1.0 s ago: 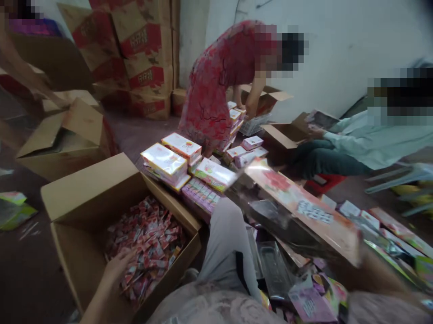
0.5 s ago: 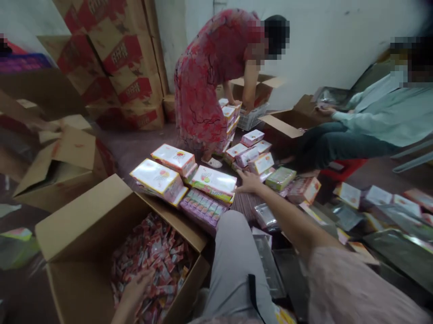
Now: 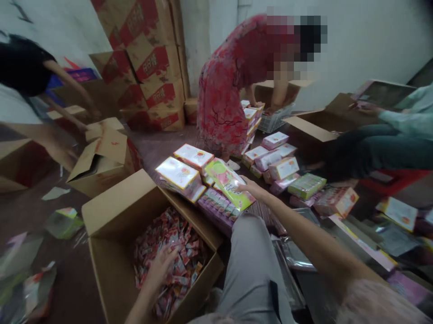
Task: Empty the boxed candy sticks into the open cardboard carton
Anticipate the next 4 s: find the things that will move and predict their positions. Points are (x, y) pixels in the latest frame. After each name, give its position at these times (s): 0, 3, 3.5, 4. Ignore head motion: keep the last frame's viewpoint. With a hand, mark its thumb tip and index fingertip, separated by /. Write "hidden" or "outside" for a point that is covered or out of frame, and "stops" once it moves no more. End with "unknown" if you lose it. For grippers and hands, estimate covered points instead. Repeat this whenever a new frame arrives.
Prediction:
lime-green candy box: (228, 184) hidden (136, 227) (142, 225)

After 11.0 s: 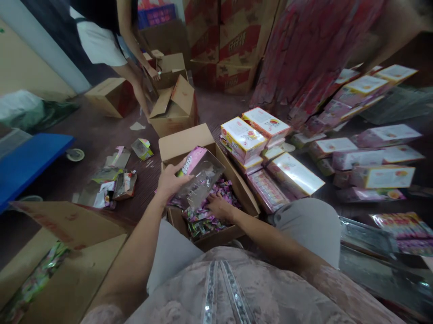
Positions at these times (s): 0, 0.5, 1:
pink and purple candy box: (198, 176) (209, 182) (189, 175)
left hand: (193, 176)/(187, 162) (200, 178)/(197, 161) (177, 169)/(173, 158)

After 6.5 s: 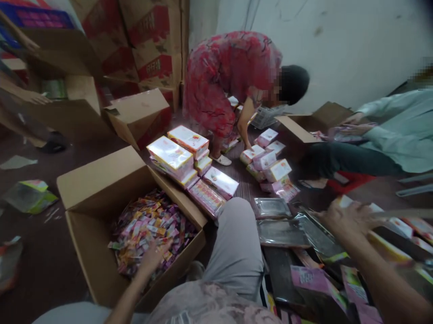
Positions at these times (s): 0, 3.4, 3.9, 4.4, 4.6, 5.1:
pink and yellow grapefruit candy box: (206, 198) (116, 235) (111, 234) (102, 248) (105, 249) (121, 257)
right hand: (311, 203)/(325, 203) (136, 201)/(138, 208) (136, 214)/(139, 221) (127, 217)/(135, 221) (125, 232)/(128, 218) (120, 222)/(130, 223)

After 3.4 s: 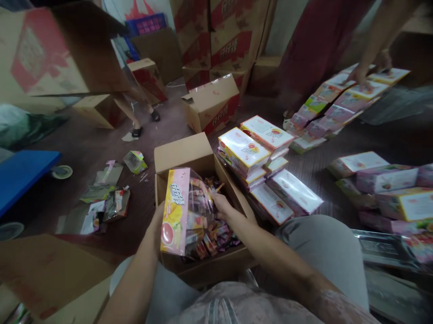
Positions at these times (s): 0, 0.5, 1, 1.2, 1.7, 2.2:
pink and yellow grapefruit candy box: (186, 212) (183, 210) (182, 224) (185, 227) (195, 239) (200, 195)
right hand: (204, 188)/(205, 195) (202, 200)/(204, 207) (202, 204)/(206, 209) (202, 220)/(204, 206) (199, 209)/(204, 210) (229, 216)/(225, 196)

